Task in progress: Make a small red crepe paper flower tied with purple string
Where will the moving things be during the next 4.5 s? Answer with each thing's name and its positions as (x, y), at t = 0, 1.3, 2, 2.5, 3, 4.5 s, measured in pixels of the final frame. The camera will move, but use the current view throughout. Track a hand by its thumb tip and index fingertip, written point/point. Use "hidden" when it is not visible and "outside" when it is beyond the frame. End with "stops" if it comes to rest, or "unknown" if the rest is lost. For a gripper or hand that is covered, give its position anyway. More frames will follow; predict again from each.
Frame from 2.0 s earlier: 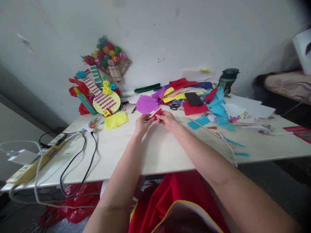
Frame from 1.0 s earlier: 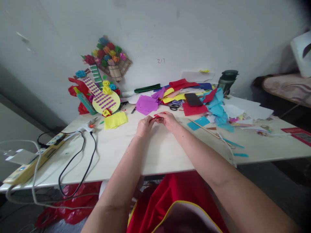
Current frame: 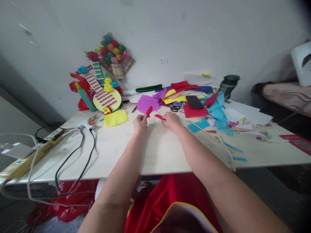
pleated red crepe paper bundle: (148, 114) (144, 113) (151, 124) (150, 126) (150, 126) (152, 118)
folded red crepe paper strip: (160, 117) (154, 121) hidden hidden hidden hidden
left hand: (147, 114)/(146, 119) (144, 114)/(143, 117) (153, 121)/(151, 122) (153, 123)/(153, 124) (153, 124)/(153, 125) (149, 118)/(150, 120)
right hand: (162, 120)/(162, 120) (159, 120)/(158, 120) (158, 121)/(157, 122) (157, 125)/(156, 127) (156, 125)/(156, 125) (157, 113)/(156, 116)

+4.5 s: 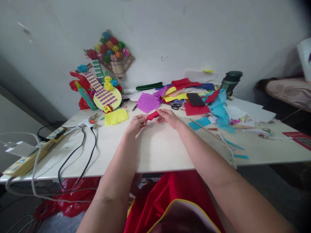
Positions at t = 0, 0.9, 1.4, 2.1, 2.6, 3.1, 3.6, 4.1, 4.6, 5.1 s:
left hand: (149, 116)/(150, 118) (149, 119)/(150, 117) (149, 115)/(154, 118) (160, 122)/(156, 109) (154, 119)/(155, 106) (154, 117)/(154, 109) (157, 116)/(153, 118) (158, 118)/(154, 119) (160, 120)/(156, 122) (159, 121)/(157, 123)
right hand: (158, 111)/(156, 114) (158, 120)/(152, 112) (158, 115)/(158, 115) (160, 111)/(161, 114) (155, 114)/(156, 114) (153, 114)/(154, 115) (157, 110)/(155, 108) (155, 114)/(150, 106) (156, 111)/(156, 111) (157, 114)/(158, 113)

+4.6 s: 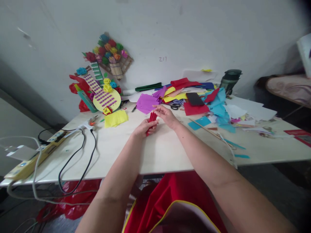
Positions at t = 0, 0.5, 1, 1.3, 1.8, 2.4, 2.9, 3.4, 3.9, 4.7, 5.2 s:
pleated red crepe paper bundle: (152, 121) (152, 121) (152, 123) (152, 124) (152, 125) (152, 127) (153, 127) (155, 119) (154, 119) (157, 117) (159, 111)
left hand: (159, 121)/(156, 123) (158, 122)/(156, 124) (158, 122)/(158, 124) (155, 118)/(158, 124) (156, 118)/(158, 124) (159, 121)/(157, 126) (162, 125)/(159, 126) (160, 119)/(160, 124) (157, 122)/(153, 124) (156, 119)/(152, 119) (160, 114)/(157, 116)
right hand: (155, 112)/(155, 112) (156, 115)/(157, 114) (156, 116)/(157, 116) (156, 117)/(156, 116) (155, 118)/(157, 117) (154, 118)/(153, 113) (153, 118)/(153, 119) (156, 112)/(159, 115) (156, 112)/(159, 115) (157, 112)/(159, 112) (163, 106)/(162, 108)

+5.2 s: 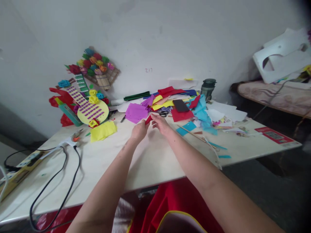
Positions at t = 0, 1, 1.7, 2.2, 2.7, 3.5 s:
pleated red crepe paper bundle: (148, 120) (150, 123) (150, 123) (145, 119) (146, 119) (140, 118)
bundle of purple string: (166, 110) (166, 110) (166, 110) (164, 110) (162, 109) (154, 108)
left hand: (149, 123)/(147, 125) (151, 124)/(150, 128) (150, 123)/(149, 127) (146, 121)/(147, 124) (147, 121)/(148, 125) (142, 119)/(143, 121)
right hand: (151, 115)/(151, 117) (150, 118)/(152, 121) (150, 118)/(151, 121) (163, 110)/(161, 110) (166, 107)/(167, 107) (145, 95)/(147, 99)

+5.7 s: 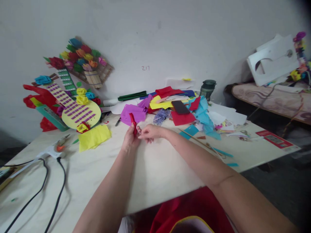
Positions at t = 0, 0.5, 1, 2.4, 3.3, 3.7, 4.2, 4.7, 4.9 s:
pleated red crepe paper bundle: hidden (144, 123) (143, 123) (141, 124) (152, 112) (137, 115) (138, 113) (149, 101) (136, 95)
right hand: (139, 138)/(145, 138) (163, 120)/(165, 123) unknown

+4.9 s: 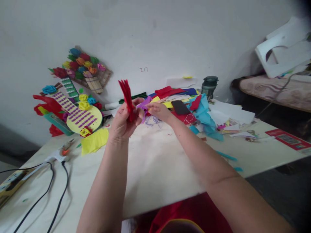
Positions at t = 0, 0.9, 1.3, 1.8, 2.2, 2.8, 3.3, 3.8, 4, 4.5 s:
pleated red crepe paper bundle: (127, 100) (0, 132) (110, 141) (151, 116) (135, 111) (76, 117) (98, 124) (131, 115) (146, 117) (84, 102)
bundle of purple string: (153, 119) (163, 118) (163, 120) (159, 121) (158, 121) (163, 116) (161, 120) (155, 120) (162, 115) (163, 116)
left hand: (123, 101)/(131, 102) (6, 136)/(19, 134) (111, 142)/(106, 144) (153, 116)/(154, 117) (136, 113)/(136, 116) (76, 121)/(82, 122) (100, 126)/(104, 127) (132, 117)/(133, 119) (149, 118)/(149, 121) (86, 105)/(93, 112)
right hand: (148, 112)/(145, 107) (164, 119)/(162, 117) (163, 120)/(160, 117) (158, 115)/(156, 116) (159, 122)/(156, 119) (161, 118)/(161, 119) (163, 113)/(161, 113) (155, 118)/(154, 119) (152, 121)/(150, 120) (159, 120)/(158, 121)

